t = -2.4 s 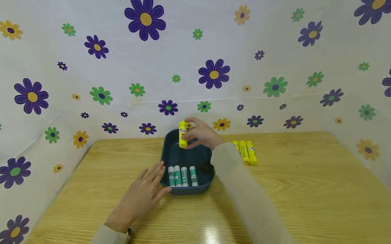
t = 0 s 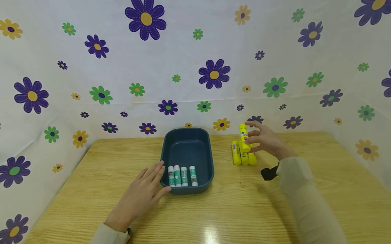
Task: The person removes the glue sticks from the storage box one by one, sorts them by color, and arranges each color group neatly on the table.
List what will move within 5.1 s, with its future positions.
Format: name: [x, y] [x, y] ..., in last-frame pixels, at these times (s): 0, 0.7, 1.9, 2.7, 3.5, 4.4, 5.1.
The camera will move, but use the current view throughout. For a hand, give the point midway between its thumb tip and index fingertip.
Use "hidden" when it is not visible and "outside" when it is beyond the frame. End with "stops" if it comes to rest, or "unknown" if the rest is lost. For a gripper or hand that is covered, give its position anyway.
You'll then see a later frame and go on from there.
yellow glue stick: [244, 138] [257, 143] [261, 153] [259, 153] stops
right hand: [245, 132] [257, 135] [258, 147] [258, 147] [255, 137] [208, 136] [190, 148]

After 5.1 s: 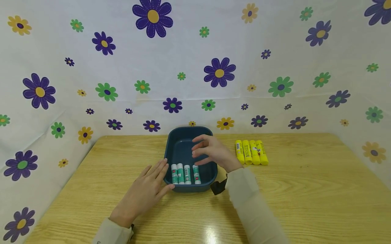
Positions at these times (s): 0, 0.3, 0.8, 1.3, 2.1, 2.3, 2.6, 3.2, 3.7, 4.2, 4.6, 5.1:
green and white glue stick: [188, 174] [188, 174] [188, 174] [186, 174] [184, 170] [186, 163] [196, 156] [216, 155] [230, 158] [238, 165] [246, 172] [246, 179]
right hand: [194, 146] [190, 151] [188, 159] [185, 164] [183, 163] [185, 156] [195, 149] [214, 147] [227, 151] [234, 157] [242, 164] [242, 171]

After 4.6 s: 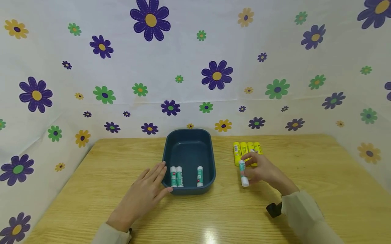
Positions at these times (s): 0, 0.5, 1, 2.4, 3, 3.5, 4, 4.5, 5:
green and white glue stick: [244, 174] [244, 180] stops
right hand: [240, 165] [241, 173] [240, 175] [222, 148] [197, 151] [188, 158] [182, 163] [181, 168] [180, 170]

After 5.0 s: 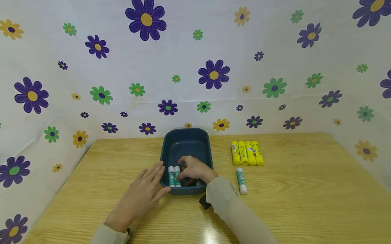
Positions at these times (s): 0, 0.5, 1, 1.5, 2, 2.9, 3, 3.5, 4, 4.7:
green and white glue stick: [177, 176] [177, 178] [178, 177] [178, 173] [183, 166] [201, 159] [203, 159] [215, 159] [227, 162] [245, 170]
right hand: [178, 170] [178, 172] [178, 172] [177, 166] [181, 157] [199, 150] [201, 150] [213, 150] [225, 153] [241, 162]

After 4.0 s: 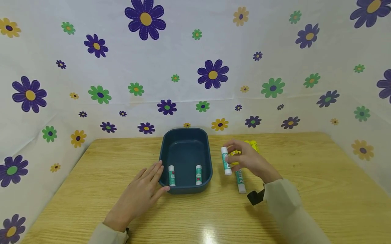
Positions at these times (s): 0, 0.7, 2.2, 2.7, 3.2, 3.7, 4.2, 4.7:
green and white glue stick: [226, 161] [244, 170] [245, 180] [244, 181] [237, 176] stops
right hand: [224, 153] [240, 161] [244, 170] [241, 167] [239, 157] [216, 146] [195, 151] [184, 160]

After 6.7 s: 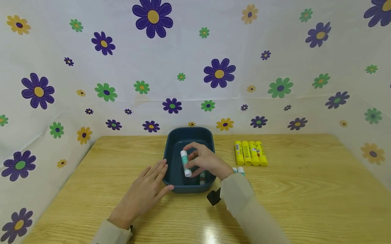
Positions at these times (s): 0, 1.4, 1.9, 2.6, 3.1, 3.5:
green and white glue stick: [186, 164] [221, 157] [233, 159] [246, 165] [252, 171] [252, 175]
right hand: [185, 157] [220, 150] [231, 152] [243, 158] [249, 163] [248, 169]

